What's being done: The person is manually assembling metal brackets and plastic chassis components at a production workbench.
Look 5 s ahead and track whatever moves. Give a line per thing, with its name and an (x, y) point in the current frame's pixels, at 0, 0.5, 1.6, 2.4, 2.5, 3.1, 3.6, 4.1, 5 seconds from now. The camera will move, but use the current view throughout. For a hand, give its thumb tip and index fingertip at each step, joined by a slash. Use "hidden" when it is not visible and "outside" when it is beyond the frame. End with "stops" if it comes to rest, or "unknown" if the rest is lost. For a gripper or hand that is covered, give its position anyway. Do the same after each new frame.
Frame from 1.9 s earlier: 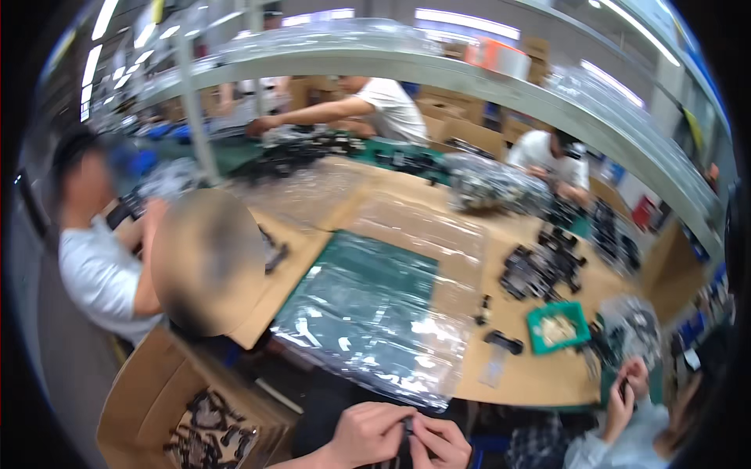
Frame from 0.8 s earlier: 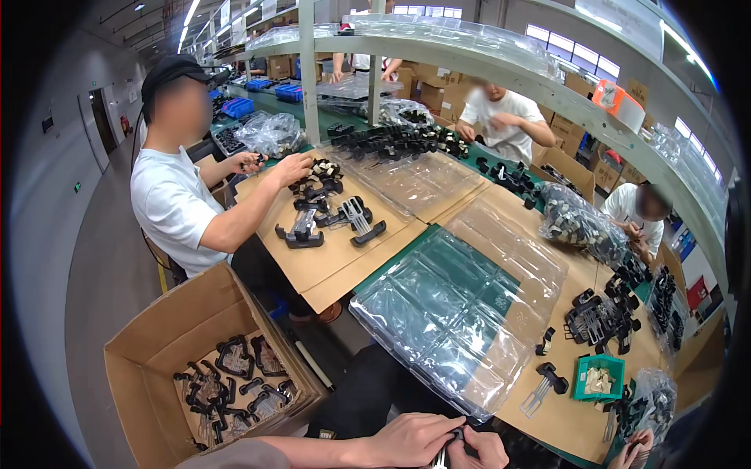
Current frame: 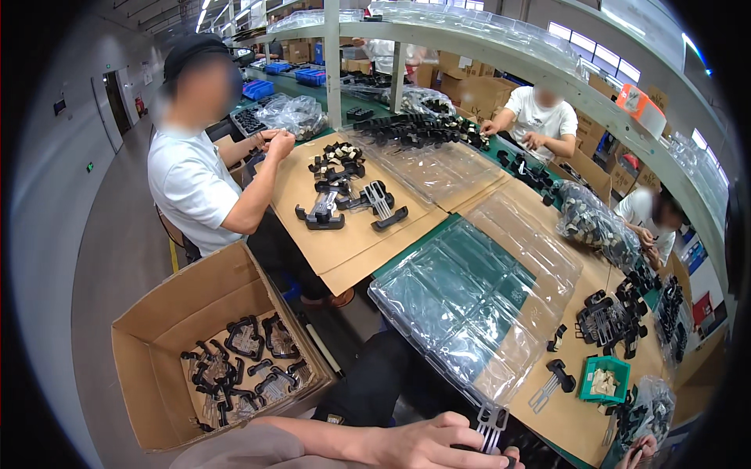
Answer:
black plastic clamp with slotted metal bracket: (490, 436) (483, 432) (464, 457) (447, 462) (449, 460) (430, 453) (429, 463) (468, 445) (467, 454)
left hand: (477, 464)/(491, 465) (465, 465)/(479, 467) (480, 442)/(500, 426) (456, 441)/(470, 435) (456, 441)/(470, 435) (442, 433)/(461, 429) (444, 438)/(465, 432) (451, 422)/(479, 412) (462, 423)/(473, 422)
right hand: (492, 453)/(486, 444) (498, 456)/(491, 445) (480, 447)/(493, 431) (458, 454)/(474, 442) (459, 453)/(475, 443) (458, 443)/(472, 431) (457, 442)/(466, 435) (475, 446)/(493, 423) (464, 457)/(491, 427)

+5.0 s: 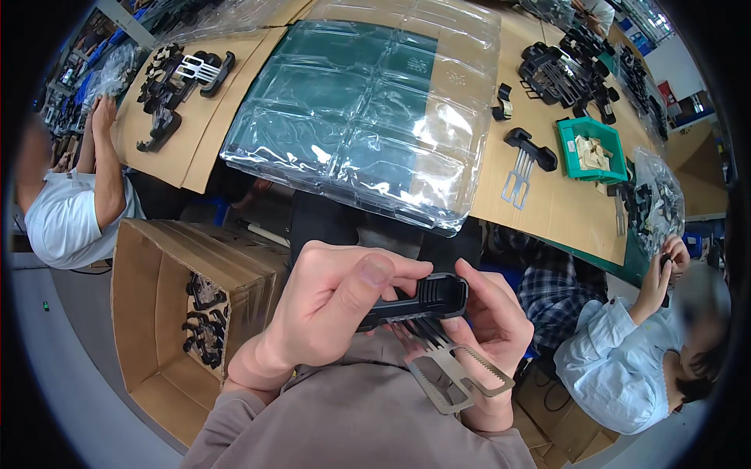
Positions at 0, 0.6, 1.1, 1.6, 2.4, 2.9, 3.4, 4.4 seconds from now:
black plastic clamp with slotted metal bracket: (431, 331) (452, 344) (503, 277) (522, 186) stops
small black adhesive pad: (500, 113) (500, 113) (507, 110) (490, 152) (444, 251) (430, 252) (421, 270) (432, 266)
beige backing paper: hidden hidden hidden hidden hidden (431, 254) (422, 269) (432, 268)
left hand: (398, 285)/(420, 271) (463, 322)/(465, 284) (501, 113)/(494, 110) (506, 127)/(520, 116) (429, 269)/(433, 250) (402, 270)/(412, 259) (398, 280)/(410, 273) (391, 280)/(406, 272)
right hand: (440, 321)/(456, 266) (455, 306)/(458, 282) (524, 259)/(529, 239) (543, 218)/(560, 198) (460, 268)/(458, 244) (421, 270)/(435, 252) (412, 285)/(423, 277) (411, 290)/(434, 274)

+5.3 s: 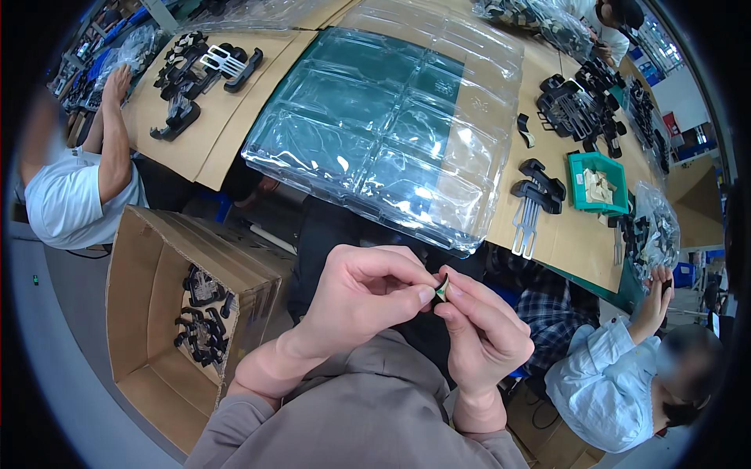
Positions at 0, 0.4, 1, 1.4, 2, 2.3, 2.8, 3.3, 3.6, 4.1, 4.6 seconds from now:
small black adhesive pad: (441, 288) (443, 289) (441, 280) (437, 266) (328, 278) (344, 272) (385, 278) (409, 269) (415, 276) (438, 283) (477, 296)
beige backing paper: (442, 290) (447, 287) (442, 281) (411, 271) (390, 263) hidden hidden hidden hidden hidden hidden
left hand: (421, 299)/(435, 291) (419, 301)/(435, 292) (423, 298)/(429, 287) (423, 289)/(434, 280) (317, 289)/(324, 285) (331, 278)/(339, 275) (362, 278)/(359, 284) (352, 276)/(364, 281) (394, 281)/(398, 275) (413, 276)/(426, 271) (508, 206)/(526, 187)
right hand: (428, 310)/(443, 289) (440, 299)/(444, 288) (427, 300)/(439, 284) (438, 286)/(448, 270) (397, 266)/(391, 266) (397, 229)/(400, 219) (402, 288)/(411, 285) (422, 286)/(432, 273) (424, 292)/(437, 279) (437, 292)/(454, 280) (479, 304)/(490, 295)

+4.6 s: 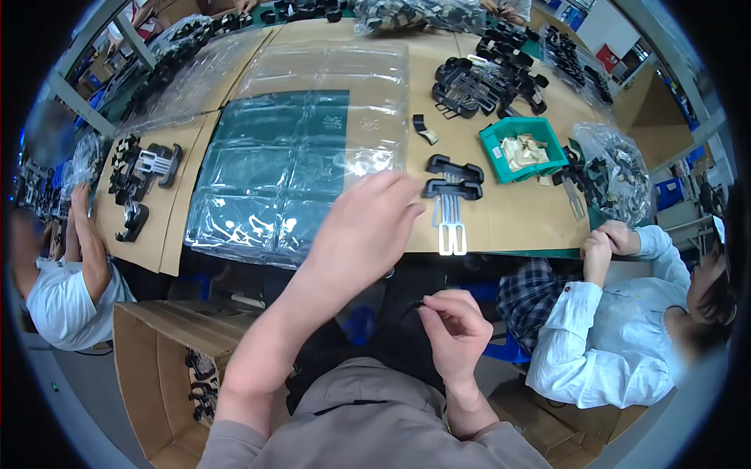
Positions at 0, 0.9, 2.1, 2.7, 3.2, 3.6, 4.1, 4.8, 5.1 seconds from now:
black plastic clamp with slotted metal bracket: (451, 210) (451, 210) (441, 303) (380, 320) (364, 331) (362, 332) (356, 331) stops
small black adhesive pad: (413, 307) (451, 267) (410, 280) (355, 280) (354, 291) (353, 294) stops
left hand: (410, 214)/(420, 188) (445, 286)/(456, 263) (405, 302)/(420, 298) (335, 294)/(337, 278) (329, 305)/(335, 289) stops
right hand: (420, 314)/(425, 303) (458, 279)/(468, 267) (430, 287)/(430, 258) (407, 316)/(375, 267) (396, 322)/(356, 279) (394, 325)/(352, 285) (390, 322)/(350, 287) stops

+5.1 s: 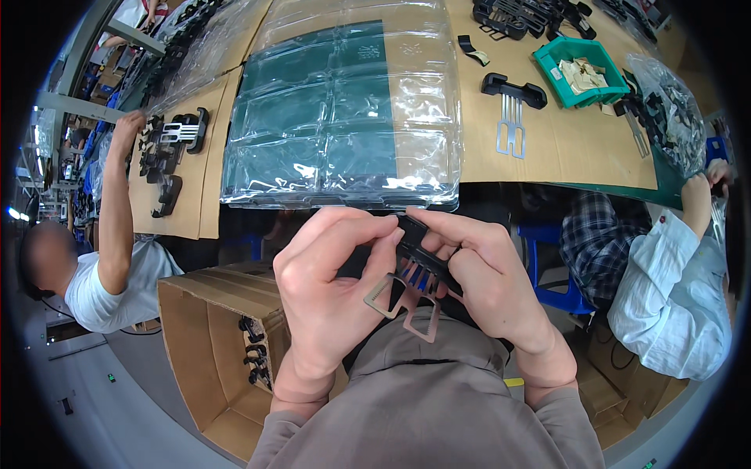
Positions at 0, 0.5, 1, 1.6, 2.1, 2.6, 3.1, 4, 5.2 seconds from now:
black plastic clamp with slotted metal bracket: (413, 274) (418, 273) (425, 275) (424, 283) (422, 281) (423, 271) (423, 275) (429, 260) (459, 257)
left hand: (390, 243)/(394, 227) (387, 239)/(392, 224) (388, 239)/(396, 221) (393, 247)/(396, 235) (393, 242)/(394, 227) (384, 259)/(402, 231) (390, 264)/(409, 226) (417, 236)/(418, 208) (433, 256)/(434, 234)
right hand: (458, 262)/(406, 223) (460, 265)/(407, 221) (453, 260)/(410, 216) (428, 247)/(407, 215) (423, 244)/(409, 211) (429, 237)/(413, 203) (437, 239)/(424, 203) (445, 247)/(435, 218) (459, 243)/(452, 220)

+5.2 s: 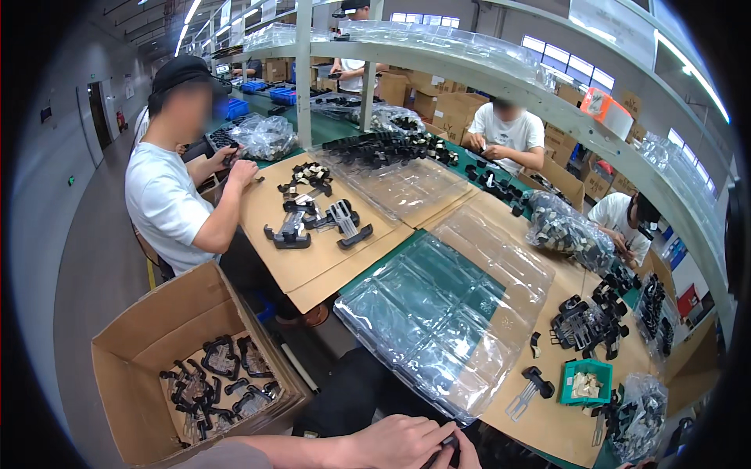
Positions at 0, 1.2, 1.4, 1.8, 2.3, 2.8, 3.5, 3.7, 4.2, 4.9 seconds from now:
black plastic clamp with slotted metal bracket: (445, 449) (419, 459) (422, 457) (420, 458) (424, 464) (426, 459) (425, 459) (425, 459) (513, 405) (521, 389)
left hand: (434, 440)/(445, 429) (420, 446)/(445, 432) (421, 447)/(447, 432) (417, 447)/(446, 435) (419, 442)/(445, 432) (426, 440)/(450, 424) (421, 440)/(449, 427) (425, 444)/(457, 432) (517, 380)/(518, 381) (550, 330)/(549, 322)
right hand: (447, 443)/(455, 428) (434, 456)/(442, 437) (429, 459)/(441, 436) (431, 462)/(441, 437) (445, 465)/(453, 445) (440, 465)/(448, 450) (440, 460)/(447, 449) (446, 459)/(462, 445) (516, 453)/(535, 441) (497, 454)/(507, 442)

